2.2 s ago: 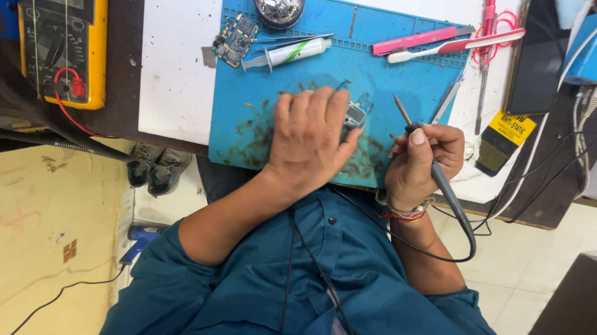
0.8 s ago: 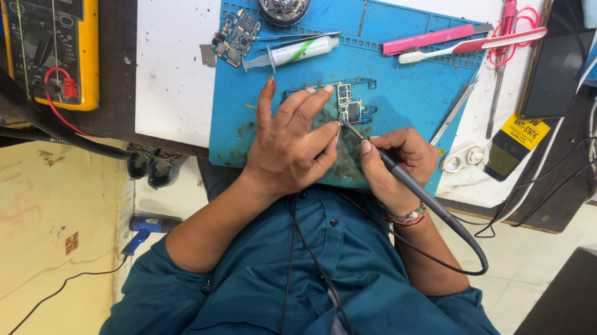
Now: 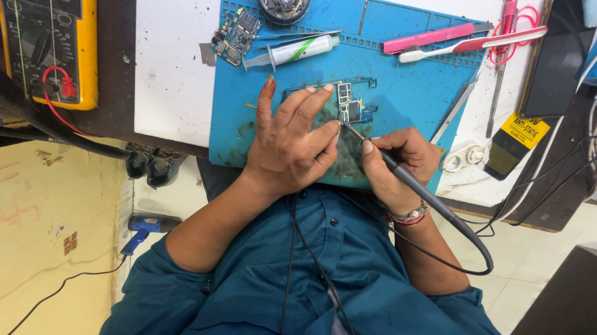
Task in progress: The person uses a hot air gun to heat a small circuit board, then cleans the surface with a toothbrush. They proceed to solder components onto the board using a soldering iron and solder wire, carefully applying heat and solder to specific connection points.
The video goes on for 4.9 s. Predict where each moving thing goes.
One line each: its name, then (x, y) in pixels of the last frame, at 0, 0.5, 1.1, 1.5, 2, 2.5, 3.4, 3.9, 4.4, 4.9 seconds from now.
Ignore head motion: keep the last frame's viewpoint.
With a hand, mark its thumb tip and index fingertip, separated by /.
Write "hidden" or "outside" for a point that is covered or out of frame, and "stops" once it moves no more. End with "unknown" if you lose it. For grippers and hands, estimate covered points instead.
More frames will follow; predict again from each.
grey soldering iron: (399, 172) (400, 171) (400, 172) (400, 171) (399, 170) (400, 172) (393, 175) (392, 181) stops
right hand: (368, 140)/(380, 146) (368, 139)/(379, 145) (369, 141)/(379, 146) (369, 141)/(379, 146) (368, 140)/(380, 147) (369, 140)/(380, 146) (364, 143)/(376, 147) (366, 149)/(377, 148) (361, 151)/(374, 152) (361, 149)/(373, 151)

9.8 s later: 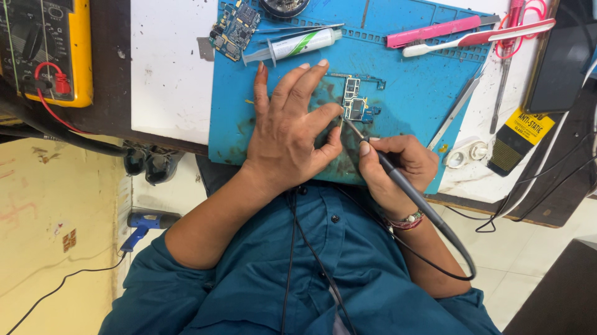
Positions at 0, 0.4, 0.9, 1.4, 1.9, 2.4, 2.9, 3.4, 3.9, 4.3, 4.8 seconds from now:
left hand: (338, 133)/(334, 115) (338, 132)/(334, 114) (339, 132)/(333, 114) (341, 128)/(334, 114) (339, 130)/(335, 113) (340, 129)/(334, 115) (336, 131)/(333, 120) (337, 133)/(335, 122) (334, 141)/(328, 129) (328, 128)/(327, 115) (327, 131)/(328, 120)

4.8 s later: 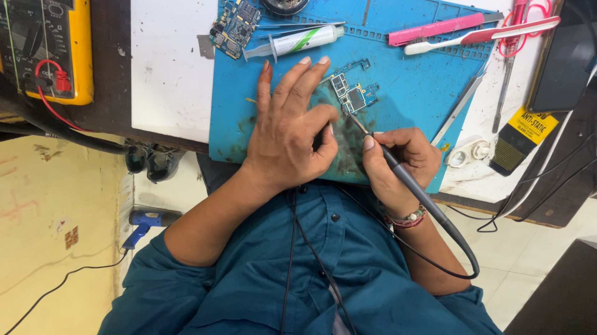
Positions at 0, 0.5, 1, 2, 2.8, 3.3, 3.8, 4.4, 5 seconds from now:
grey soldering iron: (400, 172) (401, 171) (400, 172) (400, 171) (402, 174) (372, 186) stops
left hand: (328, 130)/(329, 119) (329, 129)/(334, 113) (327, 128)/(336, 108) (335, 131)/(338, 114) (332, 128)/(337, 105) (330, 126)/(345, 99) stops
right hand: (371, 136)/(381, 138) (371, 137)/(381, 138) (371, 136)/(381, 138) (372, 136)/(382, 138) (373, 138)/(383, 141) (351, 150)/(363, 151) stops

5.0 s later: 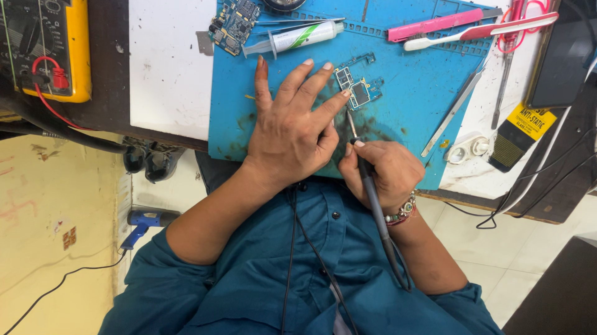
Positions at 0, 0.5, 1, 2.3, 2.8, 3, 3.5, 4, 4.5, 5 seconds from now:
grey soldering iron: (368, 182) (417, 174) (403, 166) (412, 168) (423, 179) (422, 178) (421, 178) (421, 178) (421, 174) (424, 172)
blue phone circuit board with long thin arm: (352, 87) (349, 103) (354, 108) (346, 106) stops
left hand: (331, 124)/(344, 96) (341, 125)/(346, 92) (336, 131)/(353, 103) (356, 134)/(339, 64) (349, 129)/(343, 61) (349, 129)/(345, 62) (347, 129)/(346, 64) (343, 128)/(347, 66) (345, 126)/(339, 58) (347, 127)/(340, 59)
right hand: (351, 148)/(361, 147) (397, 137)/(408, 135) (382, 135)/(399, 110) (400, 153)/(425, 126) (412, 154)/(404, 147) (411, 151)/(402, 147) (409, 151)/(400, 147) (405, 148)/(398, 146) (403, 143)/(399, 141) (414, 143)/(409, 141)

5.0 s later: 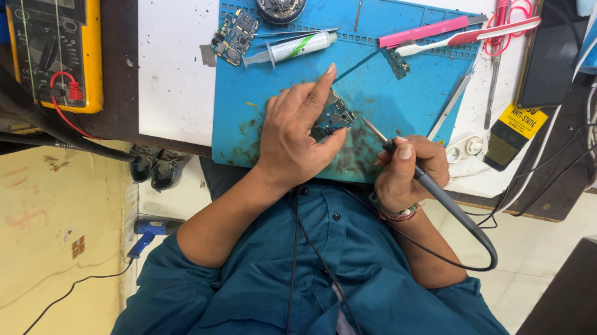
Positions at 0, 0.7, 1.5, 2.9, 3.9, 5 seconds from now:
left hand: (343, 132)/(332, 67) (339, 132)/(332, 68) (338, 138)/(332, 68) (347, 136)/(337, 74) (343, 138)/(345, 85) (341, 140)/(347, 89)
right hand: (409, 146)/(404, 145) (405, 141)/(399, 146) (395, 153)/(392, 144) (391, 137)/(398, 140) (383, 134)/(390, 138) (383, 134)/(391, 138)

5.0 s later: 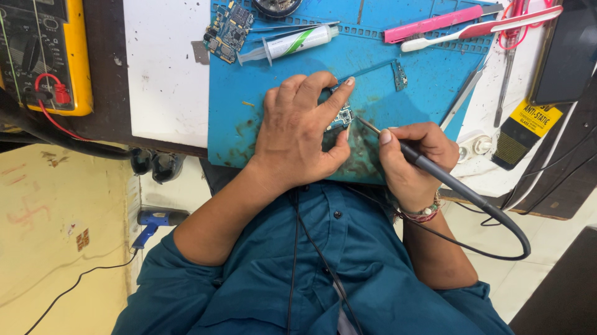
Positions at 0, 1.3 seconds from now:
grey soldering iron: (428, 165) (407, 175)
right hand: (387, 131)/(396, 135) (376, 140)/(388, 142)

